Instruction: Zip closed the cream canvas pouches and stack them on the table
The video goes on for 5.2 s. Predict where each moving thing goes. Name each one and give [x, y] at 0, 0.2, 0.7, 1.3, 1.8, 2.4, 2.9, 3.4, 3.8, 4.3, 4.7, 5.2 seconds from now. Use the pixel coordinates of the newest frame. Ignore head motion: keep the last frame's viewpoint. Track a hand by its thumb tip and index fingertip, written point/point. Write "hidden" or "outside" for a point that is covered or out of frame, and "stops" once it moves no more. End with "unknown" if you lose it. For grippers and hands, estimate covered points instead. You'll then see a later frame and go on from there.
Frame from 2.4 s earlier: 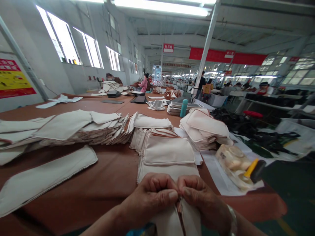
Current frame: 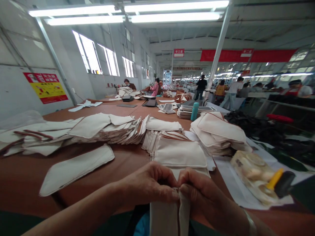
cream canvas pouch with brown zipper: [170, 215] [177, 214] [178, 211] [173, 214] [177, 224] [180, 218] [170, 191] [217, 112] [218, 123] stops
cream canvas pouch with brown zipper: [180, 153] [180, 153] [180, 153] [180, 153] [180, 153] [180, 153] [180, 153] [180, 153] [180, 151] [170, 123] [151, 118] [153, 110]
left hand: [180, 200]/[176, 198] [178, 195]/[177, 198] [178, 188]/[177, 191] [180, 176]/[178, 195] [186, 197]/[177, 204] [178, 178]/[177, 197] [181, 161]/[173, 173] [172, 135]/[171, 130] [184, 139]/[182, 139] [166, 101]/[161, 106] [151, 85]/[145, 90] [146, 68]/[148, 79]
right hand: [185, 189]/[184, 195] [183, 182]/[183, 193] [178, 186]/[184, 193] [186, 193]/[183, 197] [190, 201]/[188, 197] [188, 191]/[191, 199] [191, 184]/[184, 156] [240, 107]/[247, 105] [179, 179]/[179, 181] [180, 174]/[177, 158] [173, 165]/[174, 160] unknown

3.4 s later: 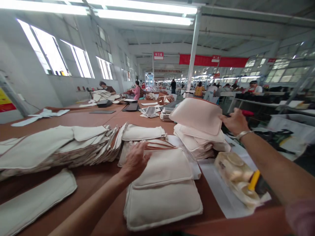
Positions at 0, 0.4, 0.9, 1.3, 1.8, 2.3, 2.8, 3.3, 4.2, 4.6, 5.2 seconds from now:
cream canvas pouch with brown zipper: [198, 115] [199, 126] stops
cream canvas pouch with brown zipper: [162, 167] [163, 165] [142, 142] [100, 148] [91, 140] outside outside outside outside outside outside
left hand: [149, 151]/[149, 144] [167, 150]/[165, 150] [136, 112]/[130, 117] [104, 93]/[97, 100] [80, 66]/[96, 84] [31, 107]/[54, 111] outside outside outside outside outside
right hand: [219, 112]/[225, 109] [163, 207]/[163, 210] [164, 197]/[160, 176] [155, 187]/[157, 179] unknown

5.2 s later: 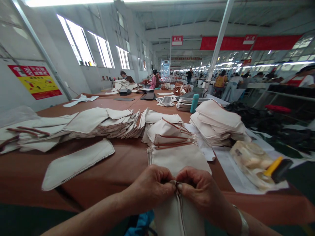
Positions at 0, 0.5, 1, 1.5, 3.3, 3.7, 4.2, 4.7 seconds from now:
cream canvas pouch with brown zipper: [178, 212] [180, 217] [182, 215] [180, 214] [182, 170] [164, 212] [174, 205] [182, 207]
left hand: [176, 188]/[174, 194] [183, 190]/[173, 197] [175, 194]/[176, 199] [176, 192]/[177, 197] unknown
right hand: [179, 187]/[178, 189] [188, 195]/[184, 201] [191, 180]/[193, 196] [188, 190]/[189, 196] [209, 171]/[206, 175] [187, 203]/[182, 192] [182, 186]/[186, 188] [183, 185]/[186, 188]

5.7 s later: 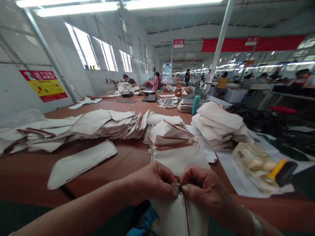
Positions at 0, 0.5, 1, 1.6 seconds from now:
cream canvas pouch with brown zipper: [179, 214] [180, 214] [184, 219] [189, 217]
left hand: [178, 198]/[179, 198] [179, 199]/[179, 203] [194, 192]/[182, 206] [187, 204]/[184, 207]

